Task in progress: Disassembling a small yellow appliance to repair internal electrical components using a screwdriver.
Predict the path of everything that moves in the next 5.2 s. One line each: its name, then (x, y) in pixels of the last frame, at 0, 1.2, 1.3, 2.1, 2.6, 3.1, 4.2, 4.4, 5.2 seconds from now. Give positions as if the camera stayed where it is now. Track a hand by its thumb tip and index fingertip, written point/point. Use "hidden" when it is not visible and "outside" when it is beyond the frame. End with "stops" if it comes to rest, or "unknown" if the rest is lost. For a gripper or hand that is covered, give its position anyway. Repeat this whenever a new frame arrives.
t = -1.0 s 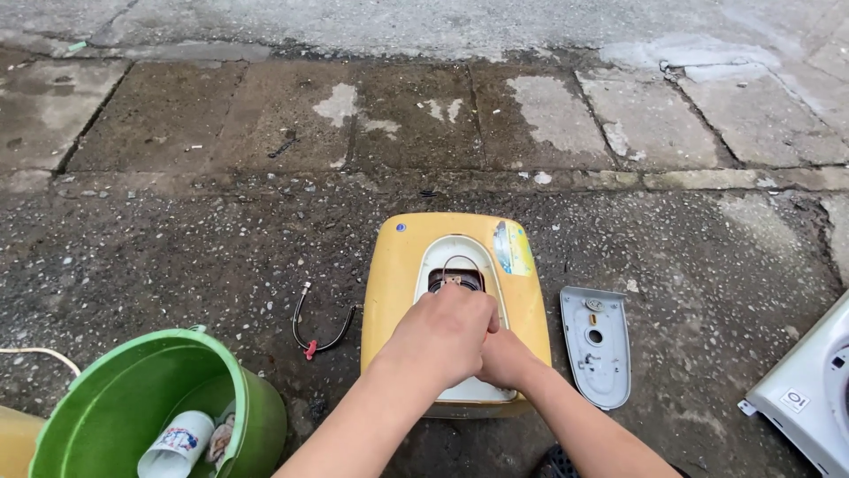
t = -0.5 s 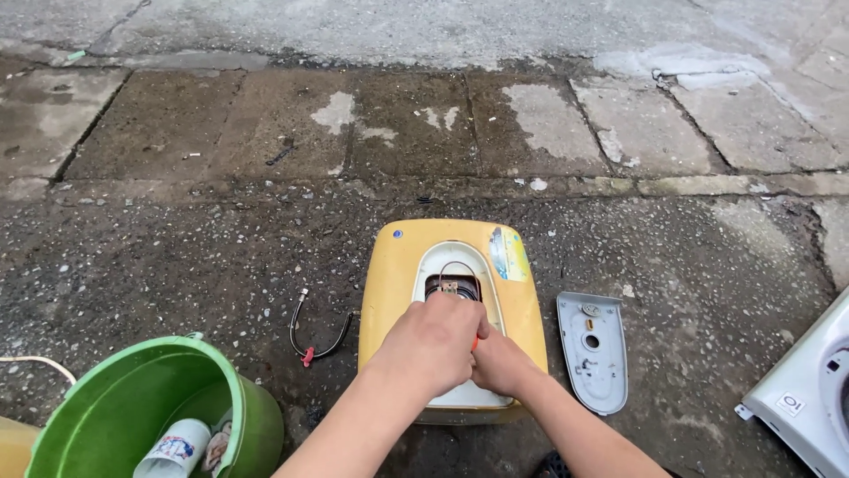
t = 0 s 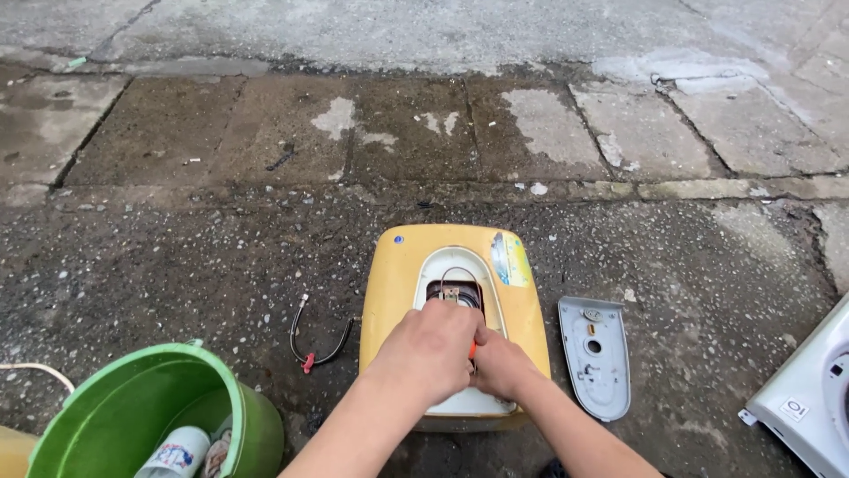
left hand: (456, 365)/(474, 346) (465, 359)/(476, 338) (465, 360)/(476, 337) (461, 354)/(477, 335) (469, 349)/(451, 327) (466, 334)/(454, 333) (429, 390)/(449, 344) (436, 385)/(450, 343) (455, 363)/(454, 332)
right hand: (466, 378)/(464, 360) (471, 374)/(474, 361) (472, 377)/(476, 363) (471, 375)/(475, 360) (467, 384)/(450, 337) (466, 377)/(461, 345) (465, 388)/(456, 324) (465, 387)/(453, 329) (473, 367)/(467, 348)

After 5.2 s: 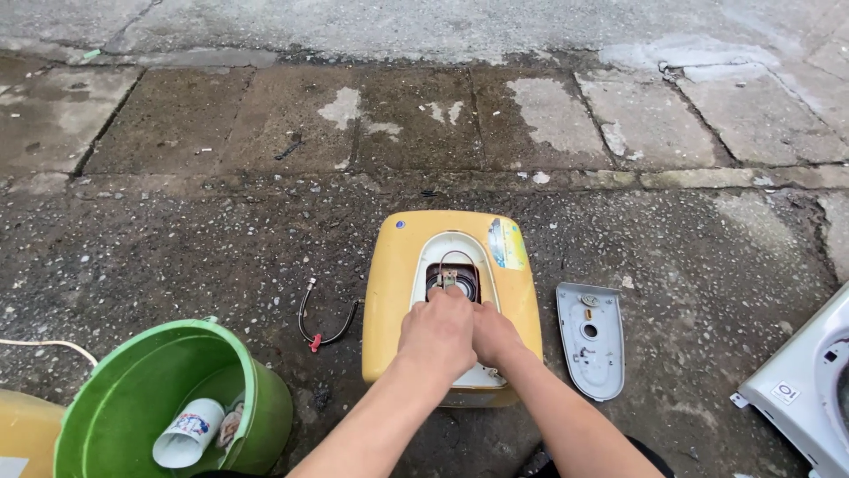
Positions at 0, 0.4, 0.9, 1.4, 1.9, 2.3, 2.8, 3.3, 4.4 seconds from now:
screwdriver with orange and blue handle: hidden hidden hidden hidden hidden (430, 325) (418, 240) (418, 258) (447, 257)
dark maroon electrical component: hidden hidden hidden hidden hidden (449, 333) (465, 318) (458, 333) (458, 339)
left hand: (448, 336)/(448, 308) (455, 328)/(444, 306) (447, 340)/(438, 332) (460, 330)/(452, 326) (444, 333)/(444, 319) (435, 334)/(424, 321) (409, 274)/(401, 283) (421, 293)/(415, 294) (458, 288)/(435, 280)
right hand: (469, 345)/(463, 327) (464, 341)/(458, 324) (456, 340)/(456, 321) (453, 345)/(450, 311) (452, 361)/(451, 314) (451, 361)/(453, 311) (464, 340)/(467, 303) (448, 324)/(457, 310) (469, 313)/(462, 311)

